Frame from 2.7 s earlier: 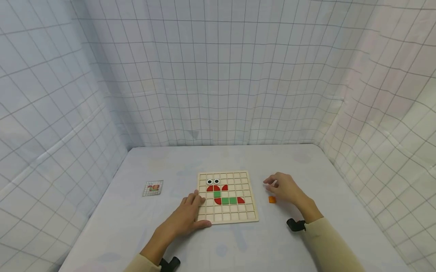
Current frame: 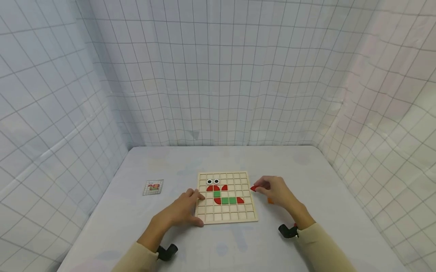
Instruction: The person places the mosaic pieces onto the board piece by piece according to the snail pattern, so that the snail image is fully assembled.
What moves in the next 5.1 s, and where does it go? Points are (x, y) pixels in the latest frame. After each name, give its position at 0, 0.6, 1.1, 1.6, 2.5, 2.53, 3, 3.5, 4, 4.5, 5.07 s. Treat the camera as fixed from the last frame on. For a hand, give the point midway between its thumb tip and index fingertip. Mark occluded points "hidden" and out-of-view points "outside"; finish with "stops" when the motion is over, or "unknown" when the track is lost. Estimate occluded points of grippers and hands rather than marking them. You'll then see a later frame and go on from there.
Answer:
red quarter-circle mosaic piece: (253, 188) (236, 192) (227, 193) stops
right hand: (248, 189) (230, 191) (221, 193) (219, 195) (218, 197) (218, 197) (217, 195) (221, 193) (239, 188) (261, 186) (272, 188)

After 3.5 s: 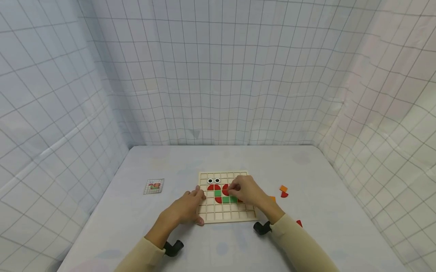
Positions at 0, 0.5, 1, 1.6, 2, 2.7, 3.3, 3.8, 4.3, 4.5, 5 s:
orange square mosaic piece: (283, 188) (283, 188) (283, 188) (283, 188) (282, 188) (263, 184) (248, 185) (239, 187) (235, 186) stops
right hand: (222, 192) (240, 188) (262, 185) (272, 187) (273, 190) (255, 186) (240, 187) (232, 188) (227, 187) stops

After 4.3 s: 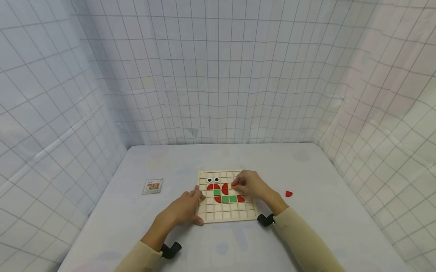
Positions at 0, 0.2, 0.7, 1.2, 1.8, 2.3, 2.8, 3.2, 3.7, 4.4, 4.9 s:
right hand: (227, 187) (227, 186) (227, 186) (226, 185) (223, 185) (225, 186) (235, 185) (249, 191) (262, 197) (264, 200) (259, 197)

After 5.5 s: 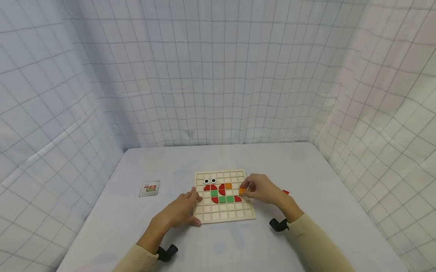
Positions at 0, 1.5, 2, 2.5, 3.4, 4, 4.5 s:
orange square mosaic piece: (243, 191) (231, 193) stops
right hand: (235, 192) (225, 193) (222, 192) (222, 193) (222, 192) (240, 185) (262, 187)

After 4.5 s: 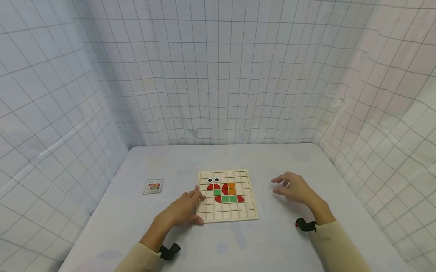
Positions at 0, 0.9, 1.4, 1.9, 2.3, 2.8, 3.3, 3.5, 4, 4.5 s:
red quarter-circle mosaic piece: hidden (288, 193) (288, 193) (284, 188) (276, 189) (265, 188) (250, 183) (245, 183) (239, 185) (238, 185)
right hand: (266, 187) (278, 196) (277, 196) (272, 191) (268, 188) (257, 186) (243, 183) (238, 182) (231, 183) (231, 184)

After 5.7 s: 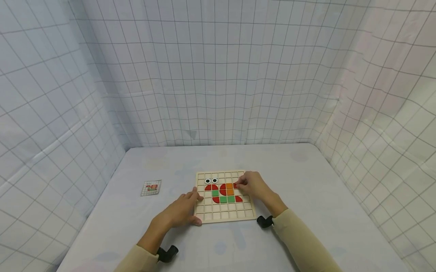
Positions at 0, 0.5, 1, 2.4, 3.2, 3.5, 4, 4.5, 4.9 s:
red quarter-circle mosaic piece: (295, 222) (295, 222) (295, 222) (295, 222) (292, 213) (291, 211) (290, 210) (284, 205) (274, 201)
right hand: (229, 186) (231, 188) (236, 188) (282, 215) (282, 215) (281, 215) (280, 213) (275, 208) (267, 203)

